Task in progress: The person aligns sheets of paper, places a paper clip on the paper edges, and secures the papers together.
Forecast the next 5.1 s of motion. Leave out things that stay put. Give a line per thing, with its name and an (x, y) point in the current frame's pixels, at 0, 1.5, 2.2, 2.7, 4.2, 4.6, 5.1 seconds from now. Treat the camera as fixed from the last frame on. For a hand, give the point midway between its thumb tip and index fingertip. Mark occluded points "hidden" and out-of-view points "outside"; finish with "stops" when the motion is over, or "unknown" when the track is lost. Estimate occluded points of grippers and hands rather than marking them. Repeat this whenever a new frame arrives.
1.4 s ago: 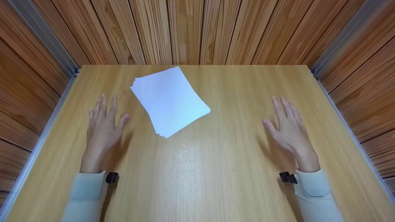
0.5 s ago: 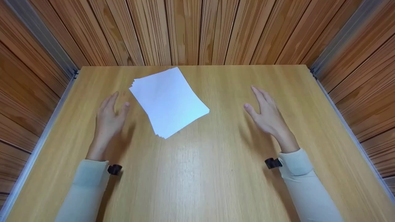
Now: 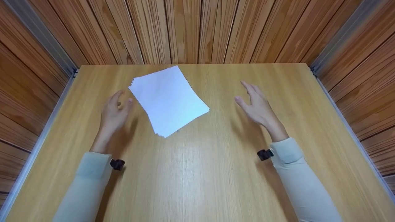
left hand: (130, 95) (142, 98) (144, 100) (149, 100) (154, 99) (156, 103) (156, 103)
right hand: (242, 90) (215, 98) (209, 100) (205, 101) (197, 101) stops

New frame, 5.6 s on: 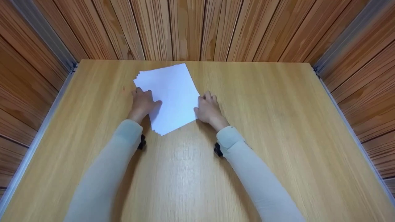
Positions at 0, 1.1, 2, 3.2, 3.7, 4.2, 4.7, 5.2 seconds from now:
stack of white paper sheets: (171, 98) (179, 99) (186, 101) (193, 102) (196, 103) (197, 103) (199, 104) (200, 105)
left hand: (158, 99) (167, 99) (174, 99) (180, 98) (183, 99) (184, 99) (186, 99) (187, 100)
right hand: (199, 103) (207, 107) (212, 110) (219, 114) (222, 116) (222, 116) (224, 118) (225, 120)

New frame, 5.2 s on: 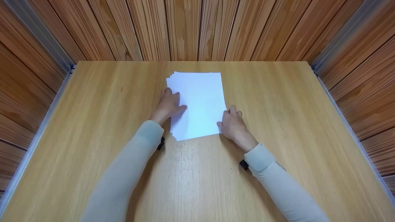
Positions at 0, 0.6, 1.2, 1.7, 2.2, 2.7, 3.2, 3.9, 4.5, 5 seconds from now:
left hand: (186, 100) (187, 101) (188, 102) (187, 102) (188, 102) (187, 103) (182, 98) (177, 99) stops
right hand: (224, 119) (225, 121) (226, 122) (226, 124) (226, 125) (227, 120) (230, 115) (236, 109) (237, 105) (235, 105)

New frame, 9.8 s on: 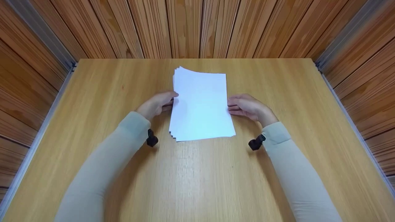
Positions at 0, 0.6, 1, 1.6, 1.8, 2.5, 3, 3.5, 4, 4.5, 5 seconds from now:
stack of white paper sheets: (201, 105) (200, 104) (200, 104) (200, 104) (200, 104) (200, 104) (201, 102) (198, 100) (201, 99) (202, 98) (203, 96)
right hand: (231, 101) (231, 101) (231, 101) (232, 101) (232, 101) (232, 101) (232, 101) (232, 101) (232, 99) (233, 95) (234, 91)

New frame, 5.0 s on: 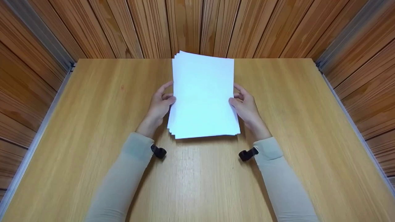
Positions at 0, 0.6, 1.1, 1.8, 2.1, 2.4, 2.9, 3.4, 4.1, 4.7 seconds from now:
stack of white paper sheets: (203, 96) (202, 92) (203, 90) (203, 86) (204, 85) (203, 84) (202, 80) (204, 77) (205, 76) (207, 74)
left hand: (177, 90) (175, 85) (174, 83) (174, 81) (174, 80) (174, 80) (172, 77) (174, 76) stops
right hand: (234, 91) (235, 88) (235, 87) (236, 85) (237, 84) (237, 85) (237, 81) (240, 79) stops

